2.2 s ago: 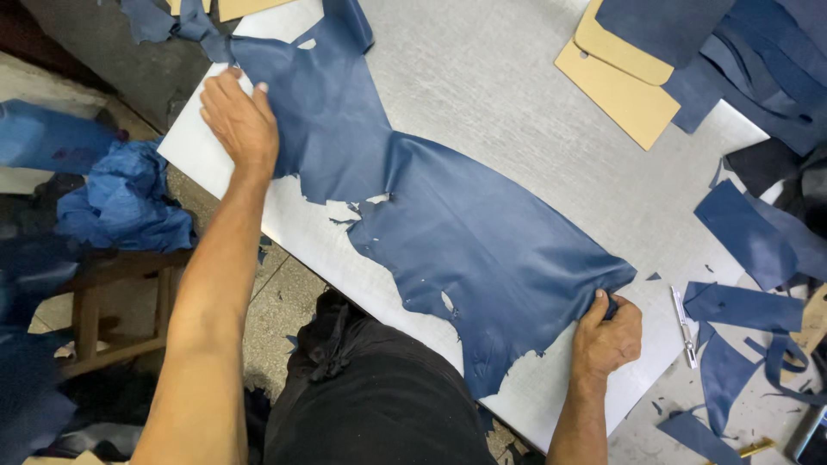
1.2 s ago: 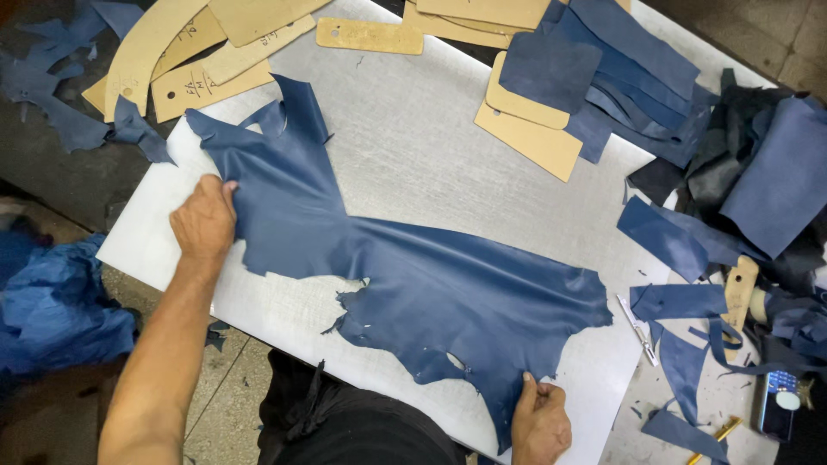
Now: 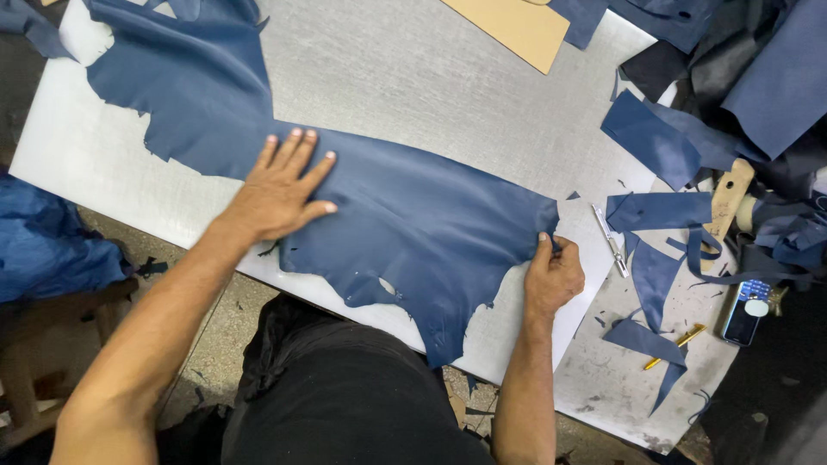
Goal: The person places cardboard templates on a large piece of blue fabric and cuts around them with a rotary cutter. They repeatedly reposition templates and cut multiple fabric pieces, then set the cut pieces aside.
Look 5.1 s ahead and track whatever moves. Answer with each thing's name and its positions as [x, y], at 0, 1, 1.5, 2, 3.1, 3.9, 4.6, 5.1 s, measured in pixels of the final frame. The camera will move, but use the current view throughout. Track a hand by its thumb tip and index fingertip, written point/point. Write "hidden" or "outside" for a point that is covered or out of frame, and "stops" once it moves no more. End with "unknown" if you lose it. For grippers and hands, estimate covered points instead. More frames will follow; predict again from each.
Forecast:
large blue leather piece: [355, 200] [337, 209] stops
curved cardboard template: outside outside outside outside [422, 176] [396, 172] [396, 171] [411, 171]
left hand: [337, 206]/[333, 154] [328, 223]/[327, 163] [1, 14]/outside outside [264, 201]/[274, 175] [262, 202]/[250, 174] [261, 202]/[250, 179] [270, 197]/[263, 176]
right hand: [542, 238]/[552, 242] [463, 247]/[481, 234] [403, 303]/[402, 300] [379, 314]/[382, 313] [475, 270]/[501, 256] [510, 262]/[522, 252] [532, 265]/[543, 254] [515, 258]/[525, 250]

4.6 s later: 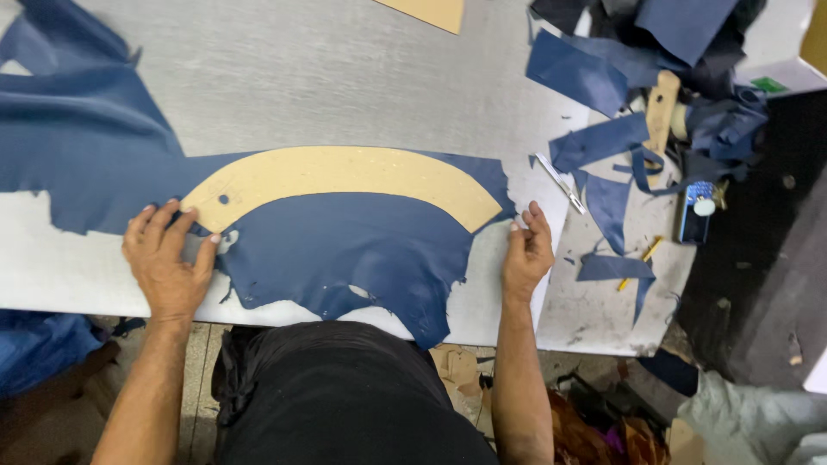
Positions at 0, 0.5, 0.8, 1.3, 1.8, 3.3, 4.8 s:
curved cardboard template: [346, 169] [359, 168] [367, 167] [368, 165] [367, 184] stops
silver cutting knife: [560, 183] [560, 183] [560, 183] [560, 183] [555, 178] [257, 172] [663, 267]
left hand: [217, 238]/[197, 218] [224, 230]/[210, 210] [229, 229]/[209, 208] [231, 234]/[208, 211] [328, 305]/[329, 275] [330, 275]/[299, 218] [442, 239]/[449, 198]
right hand: [509, 230]/[518, 216] [491, 226]/[499, 216] [487, 228]/[496, 217] [495, 228]/[506, 217] [571, 202]/[567, 191] [326, 181]/[298, 166] [595, 262]/[592, 257]

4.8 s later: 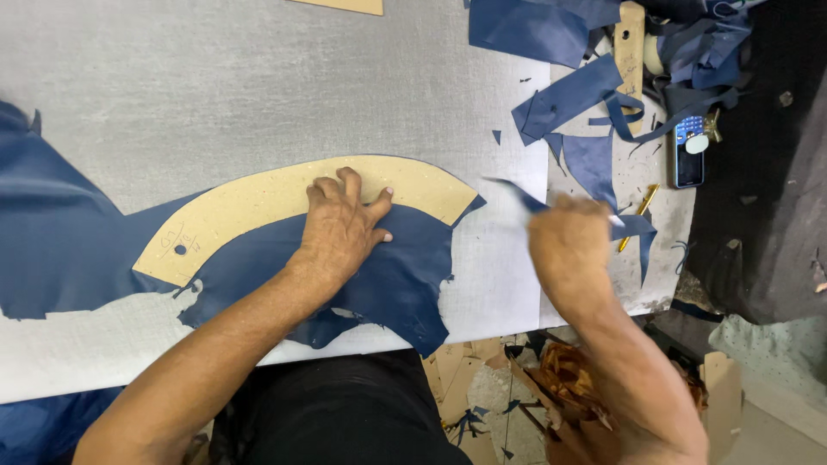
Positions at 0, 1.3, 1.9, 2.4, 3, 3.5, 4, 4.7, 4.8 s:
silver cutting knife: [607, 220] [440, 248] [295, 310] [104, 308] [122, 295] [175, 249] [282, 210] [180, 253] [188, 245]
small blue leather scrap: [530, 201] [605, 245] stops
left hand: [383, 235]/[381, 188] [415, 224]/[457, 192] [300, 197]/[319, 196] [177, 230]/[213, 215] [178, 228]/[216, 200] [165, 240]/[211, 204] [138, 253]/[213, 207] [169, 237]/[222, 204] [169, 238]/[222, 206]
right hand: [547, 221]/[545, 215] [432, 270]/[447, 250] [338, 322]/[329, 294] [166, 311]/[139, 285] [215, 282]/[174, 273] [245, 242]/[207, 235] [330, 212]/[304, 200] [253, 242]/[210, 234] [262, 239]/[218, 229]

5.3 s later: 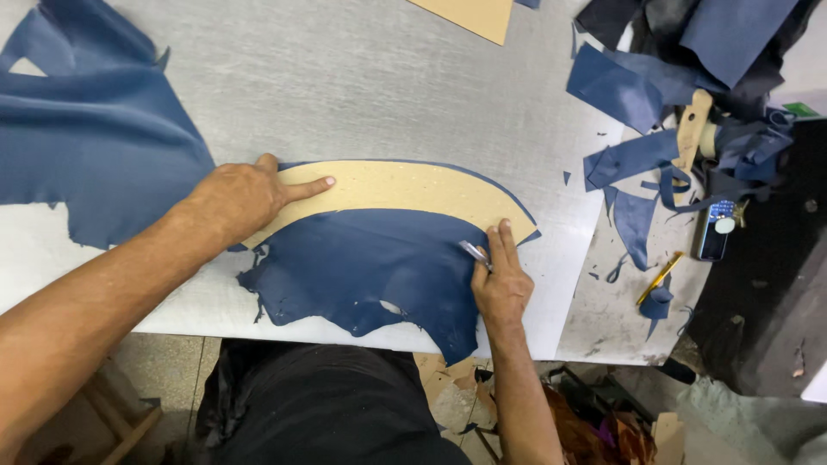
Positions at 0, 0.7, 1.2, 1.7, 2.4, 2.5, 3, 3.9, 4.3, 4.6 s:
large blue leather piece: [342, 258] [342, 258] [342, 258] [342, 258] [342, 258] [342, 258] [389, 264] [382, 246] [392, 258] [393, 271]
curved cardboard template: [394, 185] [400, 185] [389, 188] [389, 188] [381, 160] [367, 69] [350, 13] stops
silver cutting knife: [477, 254] [490, 231] [320, 214] [412, 217] [528, 256] [518, 222] [557, 177] [424, 279] [416, 191] [415, 243]
curved blue leather strip: hidden hidden hidden hidden hidden hidden [433, 198] [441, 145] [436, 140] [365, 8]
left hand: [247, 200]/[331, 187] [294, 188]/[335, 181] [285, 185]/[352, 175] [264, 193]/[341, 183] [290, 188]/[304, 123] [249, 72]/[261, 37] [325, 209]/[322, 174] [420, 149]/[407, 138] [412, 133]/[391, 131] [344, 29]/[318, 9]
right hand: [482, 240]/[491, 217] [495, 249]/[499, 222] [354, 227]/[323, 209] [445, 238]/[422, 213] [520, 265]/[538, 246] [507, 231]/[536, 215] [538, 175]/[553, 183] [438, 270]/[434, 251] [392, 204]/[396, 202] [398, 255]/[398, 255]

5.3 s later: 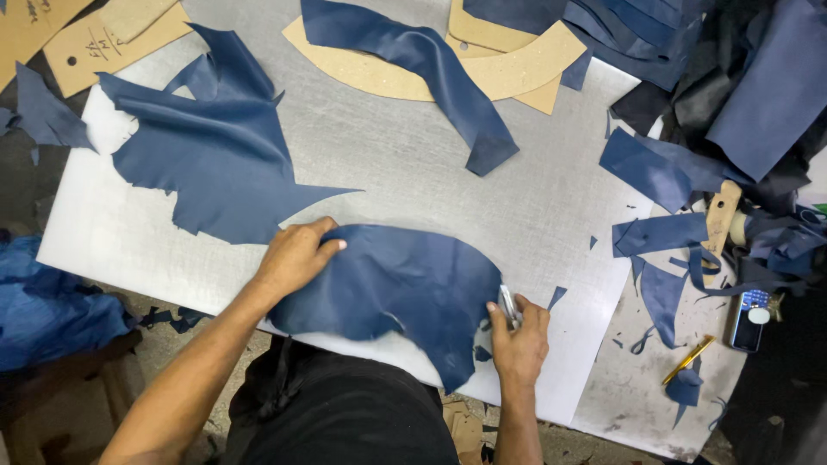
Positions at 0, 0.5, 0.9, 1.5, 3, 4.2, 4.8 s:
large blue leather piece: [394, 291] [398, 258] [404, 245] [376, 240] stops
curved cardboard template: [433, 80] [433, 80] [433, 80] [433, 80] outside hidden hidden
rounded rectangular cardboard template: hidden hidden hidden hidden outside [378, 120] [444, 216]
silver cutting knife: [510, 307] [510, 290] [521, 266] [560, 277] [509, 190] [560, 275] [418, 300]
curved blue leather strip: [424, 54] [424, 54] [424, 54] [424, 54] outside hidden hidden
left hand: [347, 247]/[337, 239] [343, 217]/[334, 208] [390, 259]/[389, 207] [464, 308]/[482, 248] outside [365, 161]/[365, 143] [376, 236]/[383, 200]
right hand: [492, 307]/[521, 300] [503, 273]/[514, 281] [505, 266]/[525, 257] [533, 267]/[535, 265] [505, 182]/[510, 188] [538, 263]/[537, 264] [432, 313]/[442, 279]

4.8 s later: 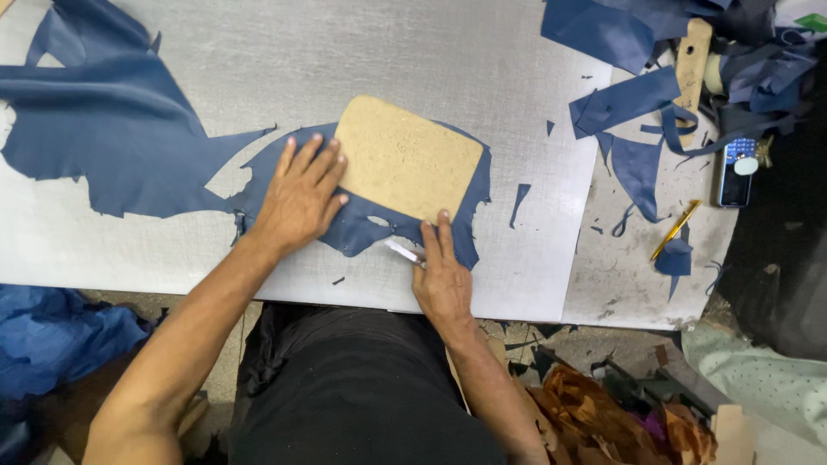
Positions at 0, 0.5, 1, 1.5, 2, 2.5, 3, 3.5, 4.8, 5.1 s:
rounded rectangular cardboard template: [407, 159] [406, 176] [405, 173] [400, 179] [406, 174] [397, 177] stops
silver cutting knife: [406, 253] [395, 265] [356, 232] [374, 258] [433, 256] [444, 158] [456, 148] [482, 175] [304, 241] [338, 218]
left hand: [345, 195]/[343, 154] [367, 203]/[384, 172] [370, 206]/[393, 174] [369, 210]/[390, 175] [367, 195]/[385, 166] [423, 250]/[421, 194] [421, 242]/[420, 192] [428, 210]/[453, 159] [388, 160]/[413, 174] [361, 165]/[425, 159]
right hand: [424, 263]/[428, 226] [407, 254]/[409, 234] [375, 231]/[376, 226] [399, 251]/[398, 228] [425, 261]/[445, 229] [466, 179]/[453, 158] [483, 173]/[464, 144] [479, 192]/[488, 168] [304, 254]/[312, 222] [353, 243]/[343, 219]

